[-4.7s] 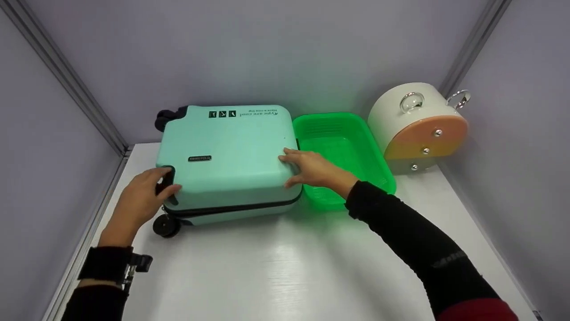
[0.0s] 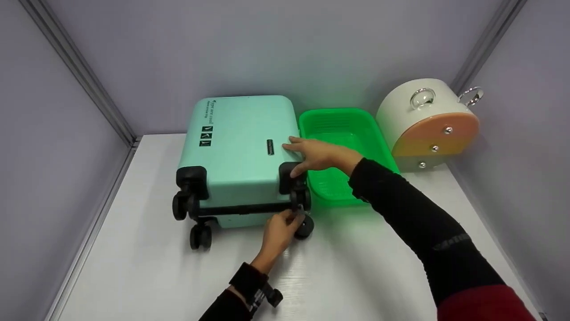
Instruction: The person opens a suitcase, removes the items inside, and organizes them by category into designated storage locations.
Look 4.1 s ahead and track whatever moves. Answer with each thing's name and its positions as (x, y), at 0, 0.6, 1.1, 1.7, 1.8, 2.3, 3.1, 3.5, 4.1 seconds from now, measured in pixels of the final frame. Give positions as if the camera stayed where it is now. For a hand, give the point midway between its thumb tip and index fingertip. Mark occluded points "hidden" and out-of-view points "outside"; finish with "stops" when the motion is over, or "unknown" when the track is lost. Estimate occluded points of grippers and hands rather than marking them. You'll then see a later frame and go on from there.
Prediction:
left hand: (304, 213) (306, 210) (296, 214) (282, 220) (281, 219) (279, 215) (242, 218) (202, 224) (173, 206)

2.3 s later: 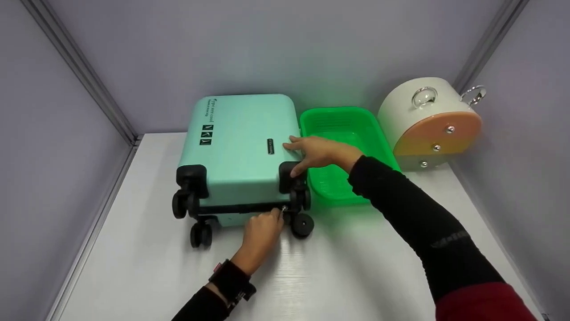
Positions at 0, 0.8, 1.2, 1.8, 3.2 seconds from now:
left hand: (279, 214) (242, 216) (202, 223) (174, 205) (309, 199)

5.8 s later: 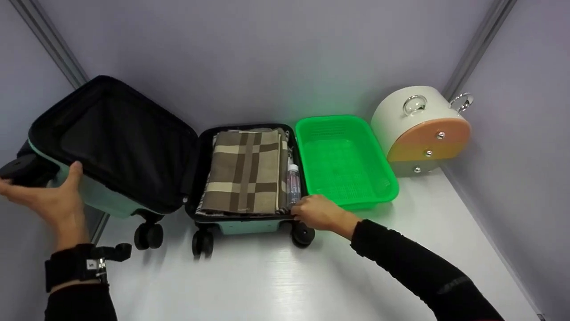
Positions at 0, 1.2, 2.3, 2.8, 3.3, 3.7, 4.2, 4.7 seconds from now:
mint green suitcase: (189, 174) (191, 189) (193, 183) stops
right hand: (296, 216) (295, 215) (298, 208) (340, 193) (335, 204) (294, 170) (277, 153) (274, 159)

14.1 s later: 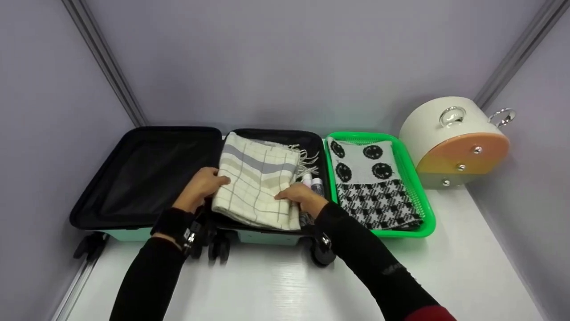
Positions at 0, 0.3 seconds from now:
left hand: (226, 173) (227, 162)
right hand: (280, 193) (286, 175)

